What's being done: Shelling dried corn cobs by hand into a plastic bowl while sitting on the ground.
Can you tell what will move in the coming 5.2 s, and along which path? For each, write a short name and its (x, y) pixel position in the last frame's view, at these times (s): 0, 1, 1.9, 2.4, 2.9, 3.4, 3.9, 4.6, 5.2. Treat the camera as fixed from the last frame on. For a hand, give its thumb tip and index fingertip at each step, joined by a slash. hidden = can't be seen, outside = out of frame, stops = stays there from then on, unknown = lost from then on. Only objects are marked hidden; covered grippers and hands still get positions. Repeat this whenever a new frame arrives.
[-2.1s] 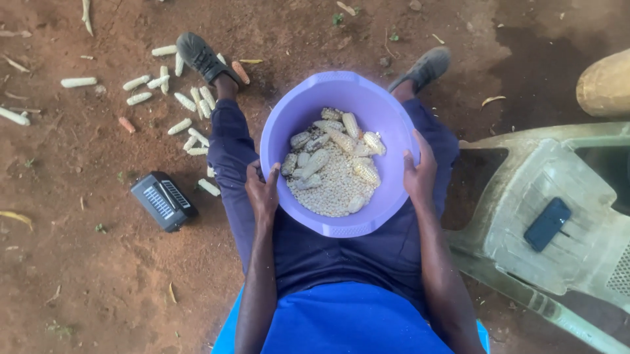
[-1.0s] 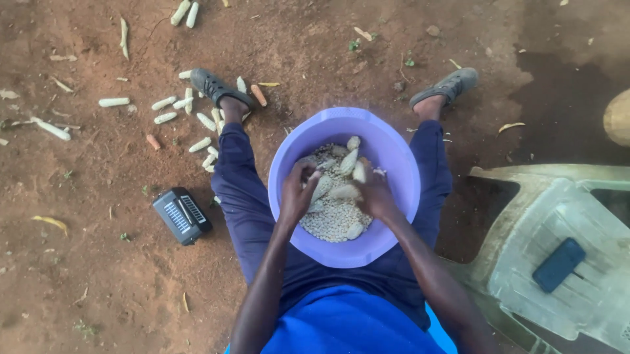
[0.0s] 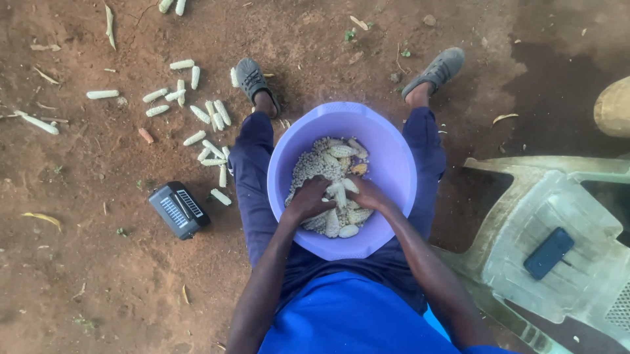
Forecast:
white dried corn cob: hidden (314, 186) (323, 193) (330, 205) (317, 190) (332, 189) (322, 185) (319, 165) (316, 159)
white dried corn cob: hidden (362, 197) (340, 203) (337, 203) (334, 202) hidden hidden hidden hidden
left hand: (337, 204)/(330, 185) (321, 190)/(321, 179) (331, 199)/(331, 186) (331, 209)/(337, 201) (321, 188)/(323, 191) (332, 192)/(336, 180) (327, 189)/(328, 183) (322, 177)/(320, 156) (322, 154)/(328, 148)
right hand: (344, 194)/(346, 178) (364, 182)/(353, 185) (350, 192)/(341, 192) (339, 192)/(335, 190) (346, 202)/(342, 197) (345, 195)/(338, 185) (337, 191)/(333, 183) (331, 170)/(330, 158) (325, 176)/(315, 182)

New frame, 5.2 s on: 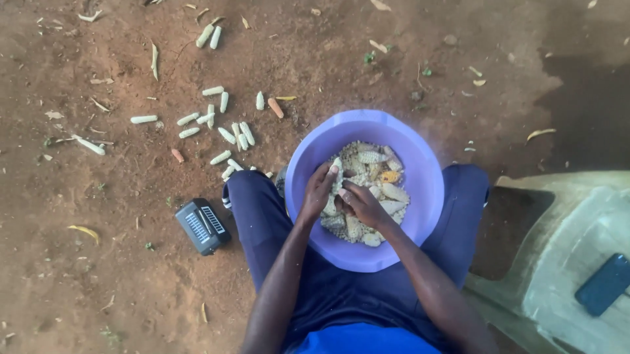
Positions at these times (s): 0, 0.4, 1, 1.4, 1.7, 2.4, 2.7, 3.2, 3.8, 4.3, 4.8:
white dried corn cob: (336, 174) (337, 178) (339, 185) (346, 182) (342, 182) (418, 148) (419, 149) (422, 145) (345, 171) (346, 181) (341, 180)
left hand: (341, 168)/(347, 163) (349, 177)/(350, 170) (304, 165)/(290, 154) (293, 181)/(286, 159) (298, 182)/(283, 159) (298, 173)/(293, 152) (296, 172)/(291, 152) (295, 176)/(292, 153) (333, 164)/(343, 157) (345, 163)/(360, 163) (339, 164)/(353, 163)
right hand: (344, 191)/(334, 197) (344, 192)/(330, 186) (341, 195)/(338, 190) (342, 195)/(343, 185) (339, 193)/(338, 187) (412, 160)/(431, 143) (415, 159)/(428, 146) (419, 156)/(431, 143) (349, 188)/(347, 170) (355, 185)/(352, 175) (345, 190)/(343, 178)

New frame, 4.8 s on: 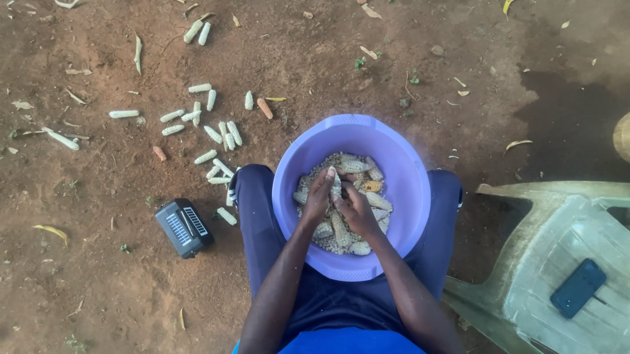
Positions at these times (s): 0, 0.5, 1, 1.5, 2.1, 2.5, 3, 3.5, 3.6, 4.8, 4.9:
left hand: (334, 170)/(347, 169) (334, 171)/(349, 173) (334, 172)/(346, 177) (335, 171)/(347, 177) (336, 170)/(349, 177) (341, 176)/(350, 182) (338, 176)/(346, 181) (339, 174)/(350, 182) (339, 175)/(348, 181) (330, 172)/(349, 187) (332, 171)/(351, 186)

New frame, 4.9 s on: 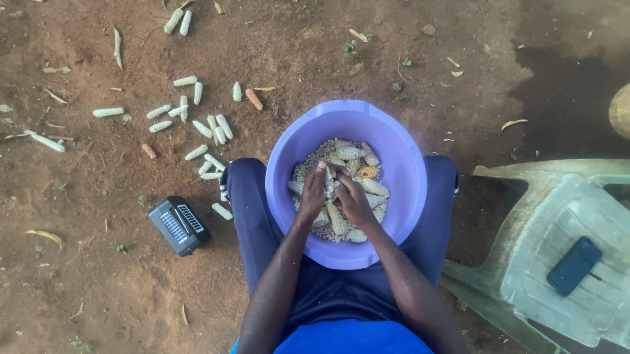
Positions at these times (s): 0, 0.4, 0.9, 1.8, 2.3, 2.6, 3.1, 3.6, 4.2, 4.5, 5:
white dried corn cob: (329, 181) (329, 180) (335, 168) (348, 181) stops
left hand: (323, 160)/(343, 174) (323, 154)/(345, 164) (328, 167)/(330, 158) (354, 202)/(350, 156) (355, 198)/(347, 156) (357, 198)/(349, 157) (354, 193)/(351, 159) stops
right hand: (339, 182)/(328, 173) (341, 177)/(330, 172) (353, 165)/(345, 170) (357, 164)/(353, 173) (358, 163)/(352, 181) (359, 165)/(356, 160) (355, 166)/(348, 184) (361, 164)/(348, 176) (352, 167)/(344, 178) (359, 166)/(346, 176) (359, 166)/(356, 160)

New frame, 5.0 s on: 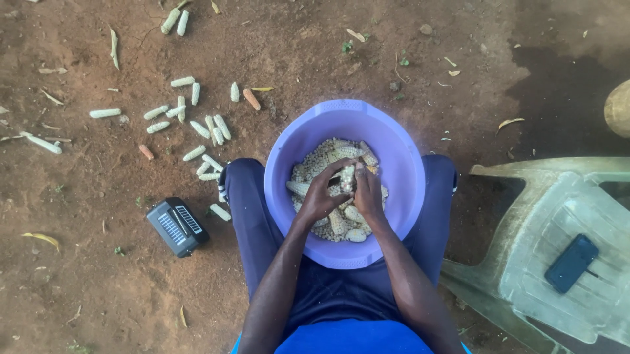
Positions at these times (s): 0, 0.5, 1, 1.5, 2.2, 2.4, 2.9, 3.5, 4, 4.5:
left hand: (352, 194)/(352, 163) (355, 196)/(343, 153) (348, 196)/(341, 157) (350, 192)/(339, 155) (351, 193)/(338, 154) (348, 190)/(335, 153) (345, 192)/(335, 152) (347, 193)/(337, 154) stops
right hand: (360, 169)/(357, 162) (349, 163)/(345, 171) (355, 164)/(348, 180) (358, 160)/(345, 166) (355, 162)/(347, 169) (344, 169)/(343, 170) (354, 164)/(345, 175) (353, 163)/(346, 172) (348, 166)/(345, 180) (351, 165)/(344, 169)

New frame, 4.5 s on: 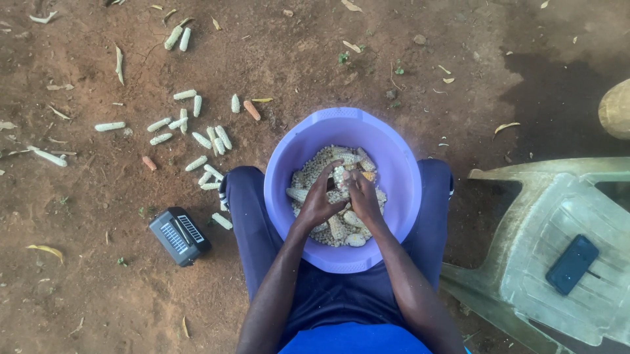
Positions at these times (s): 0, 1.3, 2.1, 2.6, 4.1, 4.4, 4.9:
left hand: (346, 201)/(339, 162) (347, 206)/(347, 169) (346, 206)/(347, 170) (346, 207)/(347, 169) (344, 206)/(348, 173) stops
right hand: (349, 172)/(343, 177) (348, 172)/(342, 190) (357, 173)/(345, 188) (350, 176)/(342, 188) (352, 178)/(342, 175) stops

